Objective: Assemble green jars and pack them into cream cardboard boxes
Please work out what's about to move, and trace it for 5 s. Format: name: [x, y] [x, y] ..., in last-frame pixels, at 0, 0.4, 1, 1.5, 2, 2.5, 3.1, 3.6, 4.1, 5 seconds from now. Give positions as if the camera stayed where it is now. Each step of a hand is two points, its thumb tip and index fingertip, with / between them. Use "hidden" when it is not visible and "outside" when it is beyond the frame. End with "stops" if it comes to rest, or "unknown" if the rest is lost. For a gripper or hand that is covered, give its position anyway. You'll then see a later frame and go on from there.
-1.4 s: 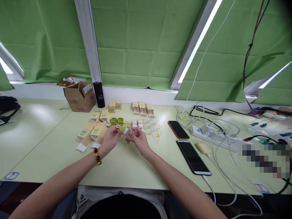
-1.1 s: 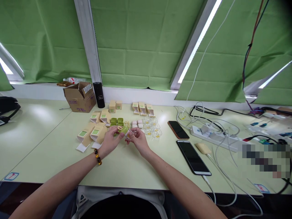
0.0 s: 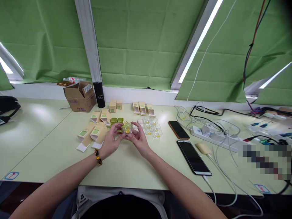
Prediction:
green jar top with white insert: [127, 128] [126, 128] [127, 127] [127, 128] [127, 129] [128, 129] [128, 129] [127, 131] [129, 140] [129, 144]
clear plastic jar body: [127, 131] [127, 131] [127, 130] [127, 130] [127, 133] [128, 134] [128, 132] [128, 136] [129, 145] [129, 149]
left hand: [126, 133]/[123, 126] [124, 132]/[124, 125] [126, 135]/[123, 124] [125, 134]/[122, 125] [124, 135]/[123, 124] [124, 135]/[123, 124] [125, 137]/[124, 125] [129, 136]/[129, 124] [128, 146]/[132, 135] [128, 146]/[130, 133]
right hand: [129, 134]/[131, 124] [130, 133]/[129, 124] [130, 132]/[129, 123] [131, 132]/[128, 124] [131, 134]/[129, 126] [132, 133]/[130, 127] [131, 134]/[131, 125] [132, 133]/[130, 126] [142, 121]/[137, 121] [138, 115]/[134, 112]

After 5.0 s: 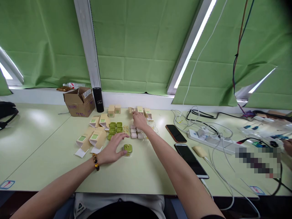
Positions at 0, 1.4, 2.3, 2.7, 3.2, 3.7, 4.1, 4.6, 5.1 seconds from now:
cream cardboard box with green label: [132, 111] [124, 123] [130, 134] [129, 137] [120, 122] [129, 129] stops
left hand: [127, 151]/[129, 138] [121, 129]/[117, 122] [123, 138]/[125, 135] [123, 138]/[123, 138] [122, 131]/[120, 123] [126, 131]/[122, 123] [127, 138]/[126, 125] [126, 135]/[126, 126] [127, 135]/[126, 127]
right hand: [136, 119]/[132, 117] [135, 134]/[136, 128] [137, 139]/[135, 132] [137, 138]/[139, 131] [137, 138]/[139, 129] [134, 136]/[130, 129] [135, 136]/[133, 127] [134, 138]/[132, 127] [133, 135]/[132, 128]

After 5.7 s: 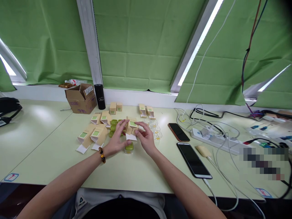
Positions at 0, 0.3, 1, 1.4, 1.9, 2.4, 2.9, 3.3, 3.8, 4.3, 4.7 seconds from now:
cream cardboard box with green label: [132, 127] [130, 126] [129, 126] [129, 126] [129, 126] [129, 126] [129, 123] [127, 123] [125, 122] [119, 119] [121, 122]
left hand: [132, 140]/[129, 121] [129, 134]/[127, 122] [127, 130]/[125, 123] [129, 133]/[126, 123] [128, 132]/[126, 124] [128, 132]/[126, 125] [127, 133]/[126, 124] [125, 129]/[121, 122] [126, 127]/[124, 122] [121, 126]/[117, 118] [123, 129]/[119, 120]
right hand: [135, 130]/[135, 124] [134, 133]/[133, 125] [132, 137]/[131, 126] [132, 135]/[132, 125] [133, 134]/[132, 126] [133, 133]/[131, 127] [132, 135]/[130, 126] [130, 142]/[125, 132] [130, 146]/[124, 139] [131, 143]/[128, 136] [129, 152]/[127, 142]

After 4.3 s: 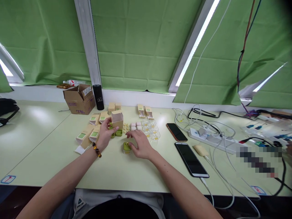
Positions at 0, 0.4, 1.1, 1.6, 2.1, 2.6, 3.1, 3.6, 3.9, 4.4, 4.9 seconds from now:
green jar top with white insert: [127, 147] [128, 145] [138, 131] [136, 130] [134, 131] [131, 131] [131, 134] [128, 138] [126, 140] stops
clear plastic jar body: [127, 151] [127, 150] [135, 135] [134, 132] [132, 135] [130, 136] [129, 137] hidden hidden hidden hidden
cream cardboard box with green label: [117, 120] [119, 122] [127, 138] [129, 141] [128, 143] [126, 143] stops
left hand: [120, 126]/[115, 118] [121, 129]/[118, 120] [126, 145]/[125, 132] [126, 148]/[125, 132] [124, 140]/[128, 136] [123, 139]/[124, 132] [119, 139]/[124, 129] [119, 140]/[124, 128] [119, 140]/[124, 127] [120, 140]/[125, 128] [119, 136]/[123, 128]
right hand: [130, 144]/[127, 137] [127, 152]/[125, 142] [140, 132]/[136, 128] [139, 129]/[137, 125] [137, 131]/[134, 126] [134, 134]/[132, 127] [131, 138]/[131, 130] [128, 143]/[127, 137] [128, 139]/[126, 140] [127, 139]/[126, 141] [133, 132]/[133, 130]

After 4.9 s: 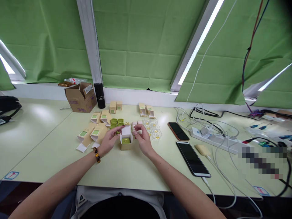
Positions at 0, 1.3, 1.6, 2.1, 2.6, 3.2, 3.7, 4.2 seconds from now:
left hand: [121, 134]/[124, 126] [122, 138]/[124, 137] [120, 139]/[123, 137] [121, 142]/[123, 142] [120, 143]/[122, 145] [118, 136]/[122, 134] [116, 136]/[119, 136] [116, 136]/[117, 138]
right hand: [134, 131]/[134, 128] [133, 138]/[130, 137] [131, 139]/[130, 139] [131, 142]/[129, 143] [131, 144]/[130, 146] [132, 145]/[133, 143] [137, 139]/[140, 140] [138, 140]/[139, 141]

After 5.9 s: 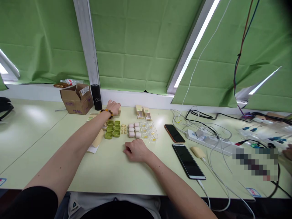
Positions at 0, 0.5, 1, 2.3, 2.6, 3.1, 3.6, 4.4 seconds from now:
green square jar cap: [116, 133] [116, 133] [116, 133] [116, 133] [116, 133] [116, 133] [120, 134] [123, 135]
left hand: [118, 113]/[120, 109] [119, 117]/[120, 111] [120, 119]/[120, 114] [110, 114]/[113, 114] [111, 131]/[112, 133] [111, 138]/[112, 138] [112, 140]/[117, 139] [117, 139]/[122, 131]
right hand: [126, 151]/[129, 151] [126, 151]/[129, 151] [126, 151]/[129, 151] [125, 151]/[129, 151] [126, 151]/[129, 151] [126, 151]/[129, 151] [126, 144]/[128, 143] [124, 138]/[124, 137]

